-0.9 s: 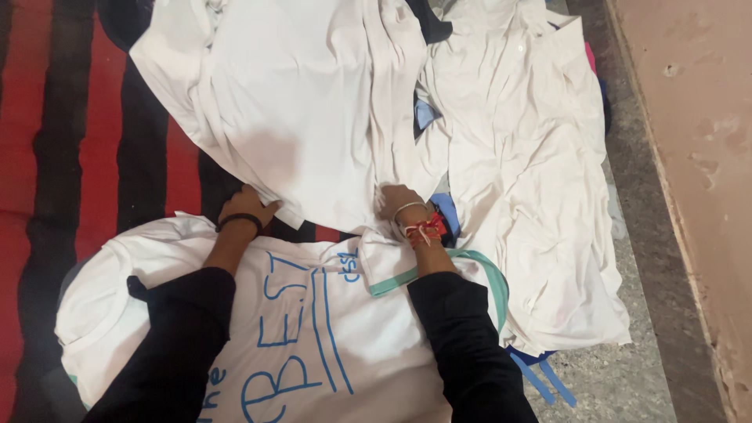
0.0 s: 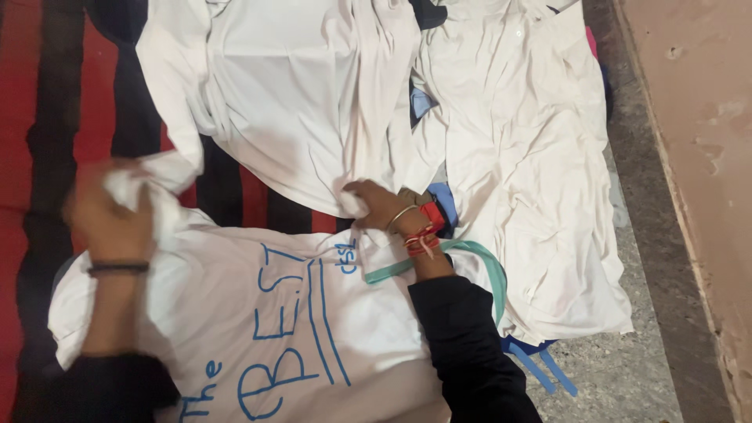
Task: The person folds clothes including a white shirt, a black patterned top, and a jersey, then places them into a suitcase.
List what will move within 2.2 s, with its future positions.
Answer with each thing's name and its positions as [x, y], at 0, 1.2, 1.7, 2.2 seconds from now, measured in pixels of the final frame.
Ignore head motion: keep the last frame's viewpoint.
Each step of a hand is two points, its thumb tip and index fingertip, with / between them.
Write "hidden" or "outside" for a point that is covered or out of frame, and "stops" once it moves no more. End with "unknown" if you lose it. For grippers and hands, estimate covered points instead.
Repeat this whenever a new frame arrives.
white long-sleeved shirt: [294, 100] [311, 90] [304, 101] [301, 115]
left hand: [140, 187]/[132, 174] [298, 248]/[274, 230] [295, 229]/[298, 226] [303, 233]/[297, 228]
right hand: [355, 226]/[343, 188] [377, 236]/[380, 205] [329, 224]/[326, 196] [318, 233]/[311, 219]

